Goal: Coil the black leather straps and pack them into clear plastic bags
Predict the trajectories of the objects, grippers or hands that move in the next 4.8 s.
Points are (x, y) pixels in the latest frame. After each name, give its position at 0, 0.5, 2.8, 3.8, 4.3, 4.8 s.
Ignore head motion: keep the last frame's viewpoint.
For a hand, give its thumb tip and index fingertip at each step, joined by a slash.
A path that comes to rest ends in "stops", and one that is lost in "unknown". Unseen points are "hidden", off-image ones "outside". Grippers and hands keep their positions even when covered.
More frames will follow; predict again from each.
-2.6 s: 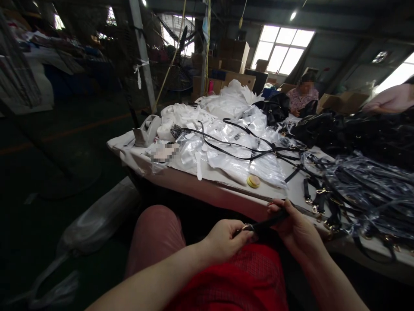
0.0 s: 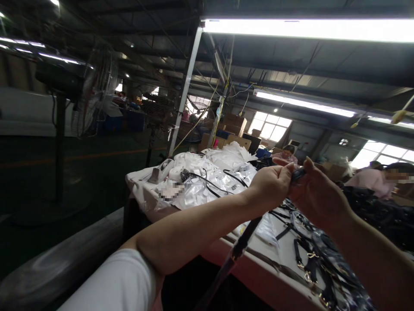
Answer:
black leather strap with gold clasps: (252, 227) (226, 262) (163, 233) (173, 244) (166, 242) (146, 234)
narrow clear plastic sleeve: (238, 248) (228, 274) (162, 237) (173, 248) (166, 245) (146, 238)
small thread snips: hidden hidden (177, 182) (182, 238) (178, 222) (154, 182)
left hand: (295, 164)/(290, 186) (252, 205)/(248, 223) (162, 232)/(165, 235) (171, 244)/(170, 253) (163, 242)/(165, 249) (145, 237)/(145, 246)
right hand: (302, 158)/(271, 163) outside/(240, 297) (173, 184)/(174, 184) (180, 243)/(187, 248) (176, 226)/(180, 235) (150, 186)/(159, 190)

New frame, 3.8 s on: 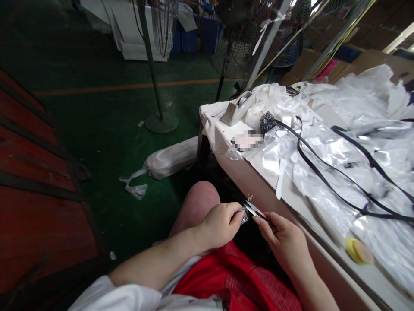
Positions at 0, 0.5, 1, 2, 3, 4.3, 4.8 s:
black leather strap with gold clasps: (245, 214) (236, 205) (217, 185) (213, 184) (216, 178) (328, 279) outside
narrow clear plastic sleeve: (245, 219) (236, 209) (216, 190) (213, 187) (215, 184) (319, 274) outside
small thread snips: (255, 210) (254, 190) (232, 123) (220, 180) hidden hidden hidden
left hand: (243, 214)/(241, 222) (234, 204)/(235, 212) (215, 189)/(215, 198) (211, 183)/(212, 189) (212, 176)/(220, 187) unknown
right hand: (255, 219)/(258, 222) (253, 197)/(253, 205) (227, 128)/(235, 137) (219, 183)/(226, 195) (231, 149)/(231, 153) outside outside

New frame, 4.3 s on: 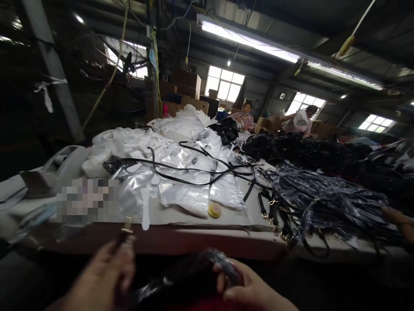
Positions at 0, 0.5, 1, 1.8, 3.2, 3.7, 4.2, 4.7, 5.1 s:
black leather strap with gold clasps: (194, 263) (251, 252) (282, 210) hidden hidden hidden hidden hidden hidden
narrow clear plastic sleeve: (188, 268) (246, 257) (284, 213) hidden hidden hidden hidden hidden hidden
narrow clear plastic sleeve: hidden hidden hidden (236, 201) (213, 247) (226, 307) outside outside (133, 296)
right hand: (229, 304)/(215, 280) (261, 231)/(259, 232) (265, 197)/(266, 197) (244, 211)/(246, 204) outside (220, 240)/(215, 222) (213, 235)/(207, 215) outside (207, 224)/(209, 210)

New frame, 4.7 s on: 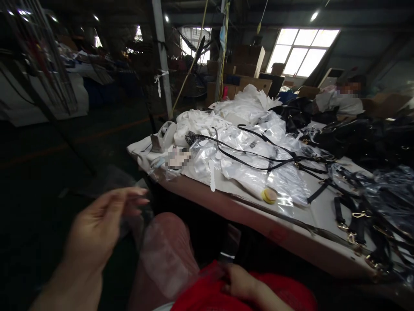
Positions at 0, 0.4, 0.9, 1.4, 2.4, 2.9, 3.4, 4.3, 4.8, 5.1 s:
narrow clear plastic sleeve: (173, 259) (207, 228) (230, 238) (236, 243) (226, 240) hidden hidden (237, 257) (233, 252) (230, 249)
black leather strap with gold clasps: (265, 170) (265, 170) (265, 170) (265, 170) (265, 170) (264, 167) (278, 185) (275, 177) stops
flat white strip: (212, 175) (212, 175) (212, 175) (212, 175) (212, 175) (212, 175) (212, 175) (212, 175) (219, 175) (217, 153)
left hand: (137, 192)/(145, 195) (205, 221)/(210, 226) (230, 243)/(231, 253) (240, 255)/(235, 258) (228, 254)/(221, 260) unknown
right hand: (224, 291)/(215, 279) (263, 204)/(266, 193) (238, 237)/(234, 231) (233, 247)/(239, 250) (219, 236)/(224, 232) (219, 155)/(221, 152) (264, 211)/(271, 220) (241, 210)/(242, 213) (220, 179)/(218, 175) (215, 158)/(215, 151)

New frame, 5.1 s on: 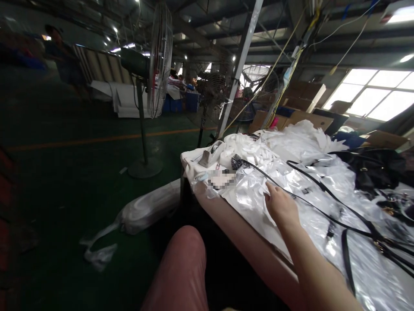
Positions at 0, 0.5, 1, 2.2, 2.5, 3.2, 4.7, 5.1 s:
black leather strap with gold clasps: (345, 252) (350, 278) outside outside outside outside (363, 291) (334, 290)
flat white strip: (267, 188) (264, 200) stops

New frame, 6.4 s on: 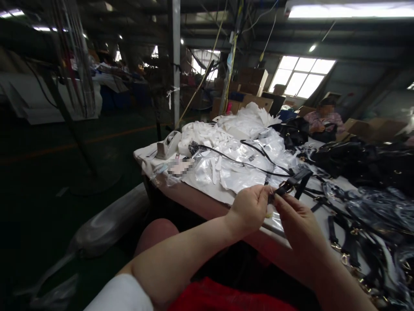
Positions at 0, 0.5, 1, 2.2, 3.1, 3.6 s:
narrow clear plastic sleeve: (269, 203) (223, 269) (230, 270) (220, 279) (220, 262) hidden
black leather strap with gold clasps: (282, 190) (275, 232) (290, 219) (304, 194) (316, 171) (322, 157)
left hand: (270, 189)/(274, 205) (266, 224)/(265, 245) (281, 209)/(285, 229) (280, 186)/(281, 205) (314, 152)/(313, 170) unknown
right hand: (279, 195)/(271, 188) (298, 203)/(275, 205) (307, 188)/(281, 191) (344, 151)/(324, 157) (347, 128)/(302, 142) (346, 125)/(311, 126)

